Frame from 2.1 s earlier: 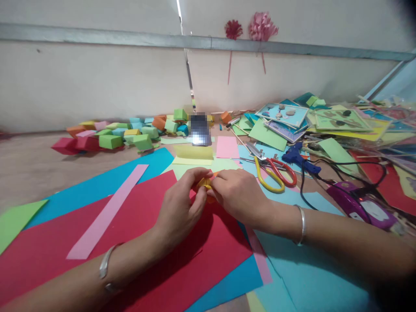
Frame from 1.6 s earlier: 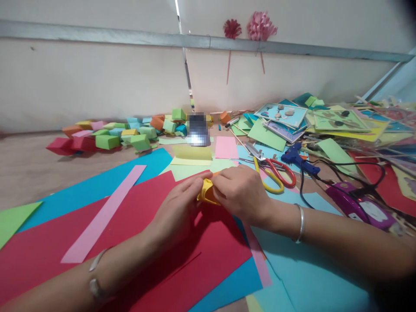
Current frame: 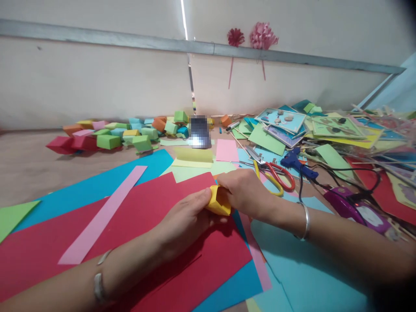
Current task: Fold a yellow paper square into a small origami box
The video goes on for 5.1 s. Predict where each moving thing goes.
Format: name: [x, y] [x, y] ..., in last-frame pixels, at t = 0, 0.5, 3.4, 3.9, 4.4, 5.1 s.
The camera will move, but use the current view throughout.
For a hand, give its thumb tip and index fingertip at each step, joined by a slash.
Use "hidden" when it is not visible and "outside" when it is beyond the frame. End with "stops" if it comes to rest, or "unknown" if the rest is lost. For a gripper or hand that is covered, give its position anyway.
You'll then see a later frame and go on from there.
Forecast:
small yellow origami box: [219, 201] [217, 196] [158, 158] stops
pale yellow folded paper: [193, 158] [193, 158] [193, 158] [193, 158] [193, 161] [230, 156]
left hand: [217, 188]/[229, 200] [217, 185]/[226, 192] [228, 289]/[228, 279] [127, 131]/[130, 127] [189, 152]/[186, 151] [225, 151]/[219, 154]
right hand: [224, 188]/[224, 194] [223, 187]/[225, 196] [265, 285]/[245, 279] [340, 272]/[313, 258] [340, 285]/[310, 265] [339, 277]/[303, 258]

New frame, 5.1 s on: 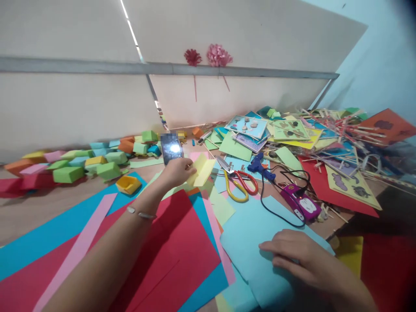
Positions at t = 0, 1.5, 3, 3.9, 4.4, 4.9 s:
pale yellow folded paper: [200, 172] [209, 225] [273, 232] [208, 269] [231, 194] [224, 145]
left hand: [194, 169]/[189, 172] [209, 259]/[217, 233] [185, 214]/[189, 213] [204, 231]/[214, 219] [206, 239]/[205, 242] [217, 274]/[203, 265]
right hand: [273, 261]/[258, 251] [214, 225]/[209, 209] [258, 171]/[260, 169] [227, 226]/[223, 213] [233, 170]/[238, 172] [232, 141]/[236, 139]

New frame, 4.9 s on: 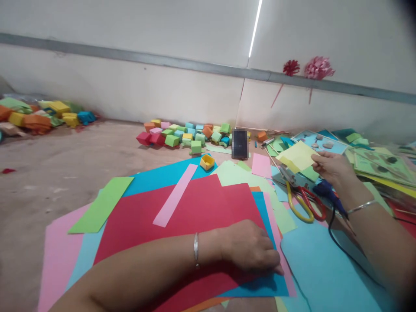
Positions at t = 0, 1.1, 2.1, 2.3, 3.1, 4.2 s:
pale yellow folded paper: [298, 157] [292, 163] stops
bright blue paper sheet: [266, 284] [266, 284] [266, 284] [266, 284] [268, 266] [263, 282]
red paper sheets: [185, 221] [195, 247] [197, 247] [201, 243] [207, 249] [207, 246]
left hand: [283, 277]/[262, 260] [213, 211]/[228, 203] [236, 195]/[250, 196] [238, 194]/[237, 203] [238, 203]/[257, 186] [237, 198]/[246, 193]
right hand: [308, 156]/[314, 156] [280, 253]/[276, 265] [271, 237]/[252, 223] [276, 212]/[267, 199] [273, 215]/[266, 185] [274, 233]/[275, 248]

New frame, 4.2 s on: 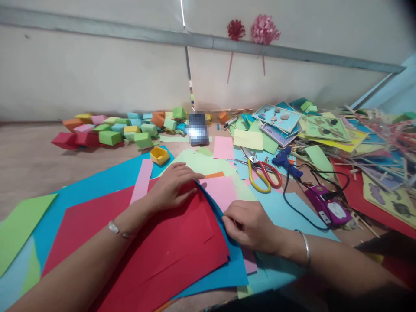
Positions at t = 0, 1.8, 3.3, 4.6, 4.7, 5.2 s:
bright blue paper sheet: [231, 256] [282, 155] hidden [208, 206] [208, 208] [205, 214]
red paper sheets: [159, 247] [143, 248] stops
left hand: [194, 187]/[204, 180] [203, 184]/[207, 174] [180, 160]/[196, 167] [192, 186]/[193, 175] [189, 191]/[192, 170] [184, 198]/[193, 179]
right hand: [226, 214]/[229, 227] [348, 140]/[341, 117] unknown

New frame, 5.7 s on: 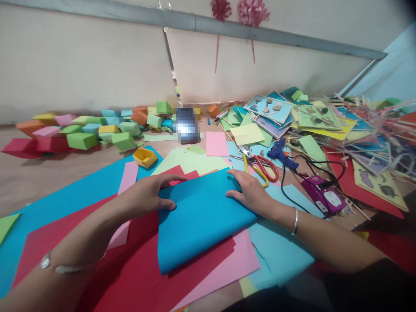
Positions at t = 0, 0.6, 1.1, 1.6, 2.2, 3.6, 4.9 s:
bright blue paper sheet: [202, 217] [201, 218] [206, 219] [208, 222] [204, 222] [206, 213] hidden
left hand: [175, 202]/[186, 179] [173, 201]/[184, 181] [205, 205]/[211, 196] [215, 215]/[218, 196] [218, 241]/[233, 212] [221, 232]/[233, 211] unknown
right hand: [226, 192]/[223, 173] [230, 188]/[232, 194] [230, 188]/[232, 192] [232, 196]/[232, 197] [247, 220]/[252, 212] [241, 236]/[241, 244] outside

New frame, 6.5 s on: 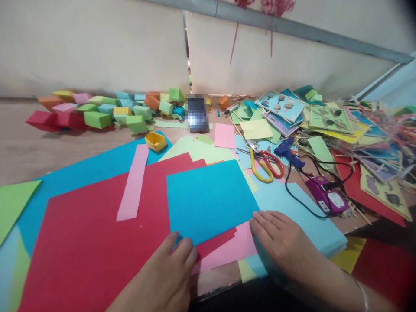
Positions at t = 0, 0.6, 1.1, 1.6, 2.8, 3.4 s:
bright blue paper sheet: [211, 201] [210, 198] [212, 198] [205, 199] [228, 198] [228, 201]
left hand: [188, 288]/[183, 279] [219, 259]/[217, 251] [185, 251]/[183, 250] [202, 243]/[209, 247] [189, 231]/[195, 241] [197, 230]/[196, 244]
right hand: [262, 231]/[250, 224] [260, 228]/[249, 222] [261, 227]/[249, 221] [242, 225]/[237, 219] [252, 205]/[256, 216] [248, 204]/[253, 216]

